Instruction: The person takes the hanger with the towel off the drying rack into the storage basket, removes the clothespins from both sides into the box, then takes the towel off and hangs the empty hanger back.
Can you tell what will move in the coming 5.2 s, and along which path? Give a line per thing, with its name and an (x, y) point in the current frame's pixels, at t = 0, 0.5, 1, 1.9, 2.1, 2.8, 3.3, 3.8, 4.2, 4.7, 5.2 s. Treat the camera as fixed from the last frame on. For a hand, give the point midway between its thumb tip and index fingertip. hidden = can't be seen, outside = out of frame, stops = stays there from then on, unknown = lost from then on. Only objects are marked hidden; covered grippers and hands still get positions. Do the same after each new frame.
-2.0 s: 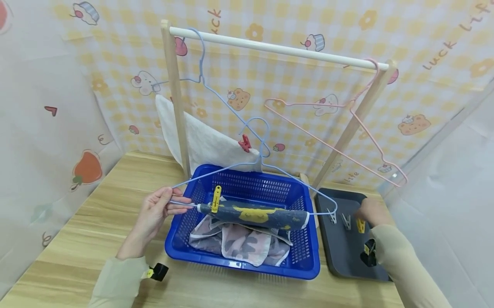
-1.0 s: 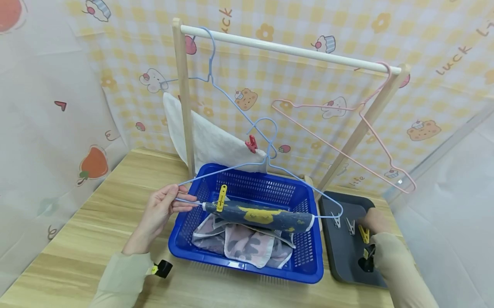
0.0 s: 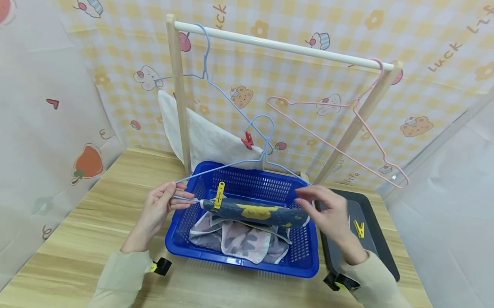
yellow clothespin: (219, 195) (219, 195) (220, 196) (264, 189) (294, 196) (341, 226) (336, 241) stops
blue wire hanger: (263, 167) (263, 168) (265, 168) (261, 166) (261, 166) (261, 165) (261, 164) (261, 164) (261, 163) (262, 162) (259, 157)
right hand: (295, 197) (230, 198) (218, 193) (264, 186) (295, 192) (340, 222) (333, 238) (332, 241) (323, 217) (304, 217) (298, 229)

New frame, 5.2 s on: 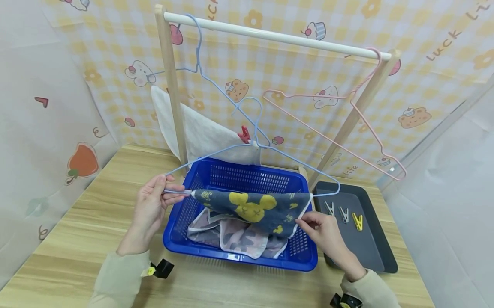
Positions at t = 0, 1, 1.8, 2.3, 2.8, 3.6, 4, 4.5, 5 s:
blue wire hanger: (255, 153) (249, 148) (250, 150) (247, 147) (245, 146) (243, 148) (251, 154) (275, 170) (317, 172)
dark blue towel with yellow print: (253, 210) (253, 214) (249, 216) (249, 216) (245, 210) (238, 226) stops
left hand: (163, 178) (156, 174) (156, 173) (155, 172) (152, 171) (150, 173) (156, 175) (180, 180) (175, 181)
right hand: (296, 224) (297, 222) (296, 219) (297, 207) (286, 229) (316, 200) (331, 190) (337, 206) (389, 214)

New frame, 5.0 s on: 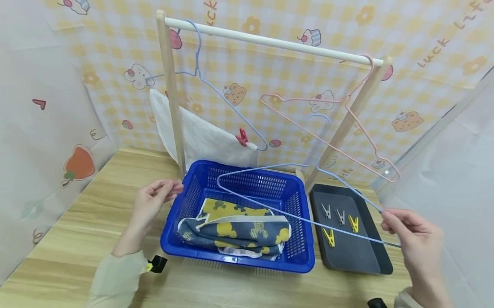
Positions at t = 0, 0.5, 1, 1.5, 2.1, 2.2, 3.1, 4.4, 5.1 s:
blue wire hanger: (314, 174) (350, 170) (368, 146) (334, 95) (317, 107) stops
blue wire hanger: (198, 80) (198, 80) (198, 80) (198, 80) (198, 80) (198, 80) (199, 80) (275, 67) (352, 37)
white towel: (200, 139) (200, 139) (200, 139) (200, 139) (200, 139) (200, 139) (200, 139) (244, 134) (254, 126)
red clothespin: (242, 137) (242, 137) (242, 137) (242, 137) (242, 137) (242, 137) (242, 137) (318, 135) (375, 145)
red clothespin: hidden hidden hidden hidden hidden hidden hidden (218, 81) (236, 46)
right hand: (383, 214) (430, 219) (444, 195) (395, 139) (363, 150) (360, 149) (237, 120) (323, 110) (395, 113)

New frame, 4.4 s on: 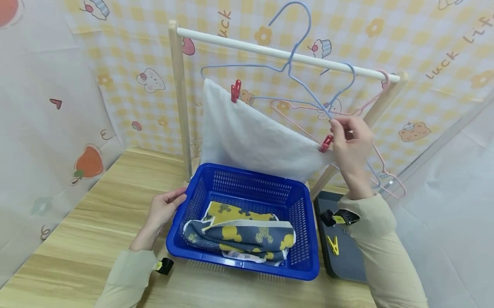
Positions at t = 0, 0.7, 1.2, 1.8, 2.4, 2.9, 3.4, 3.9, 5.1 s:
blue wire hanger: (286, 75) (363, 50) (293, 142) (267, 164) (268, 167) (259, 173) (256, 170) (254, 167) hidden
white towel: (253, 139) (265, 133) (254, 197) (254, 216) (251, 222) (250, 222) (250, 220) (249, 219) hidden
red clothespin: (326, 143) (384, 155) (345, 205) (319, 214) (319, 214) (319, 214) (315, 209) (337, 205) (346, 249)
red clothespin: (235, 91) (261, 66) (227, 159) (213, 191) stops
left hand: (182, 193) (182, 192) (179, 194) (171, 166) (177, 179) (174, 186) unknown
right hand: (332, 118) (405, 124) (348, 182) (318, 195) (313, 195) (308, 192) (309, 201) (338, 194) (342, 245)

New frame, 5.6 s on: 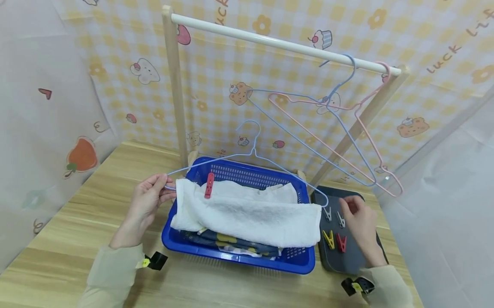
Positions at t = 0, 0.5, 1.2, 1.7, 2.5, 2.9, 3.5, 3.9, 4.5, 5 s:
white towel: (245, 215) (243, 214) (234, 215) (235, 213) (245, 214) (246, 214) (246, 213) stops
red clothespin: (209, 186) (209, 186) (208, 188) (220, 182) (298, 193) (324, 203) (353, 230) (359, 247) (357, 252) (358, 253)
right hand: (339, 204) (258, 184) (204, 178) (219, 171) (301, 183) (327, 193) (352, 222) (356, 244) (355, 245) (321, 210)

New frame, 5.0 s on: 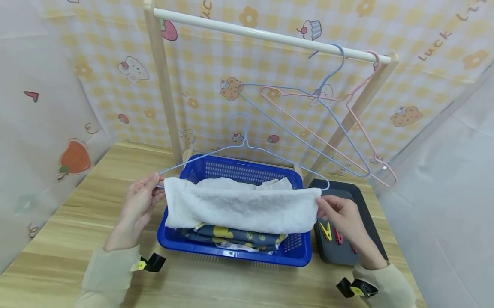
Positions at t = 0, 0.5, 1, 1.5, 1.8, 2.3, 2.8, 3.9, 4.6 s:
blue wire hanger: (245, 151) (244, 151) (238, 148) (226, 140) (228, 139) (232, 141) (229, 145) (232, 151) (231, 139)
white towel: (241, 206) (239, 205) (236, 204) (237, 201) (236, 204) (232, 206) (229, 209) (238, 211) (238, 206)
left hand: (158, 176) (159, 179) (148, 176) (137, 171) (137, 171) (136, 169) (135, 170) (158, 182) (160, 175)
right hand: (316, 204) (308, 204) (303, 225) (309, 227) (308, 216) (292, 215) (281, 245) (300, 190) (299, 196)

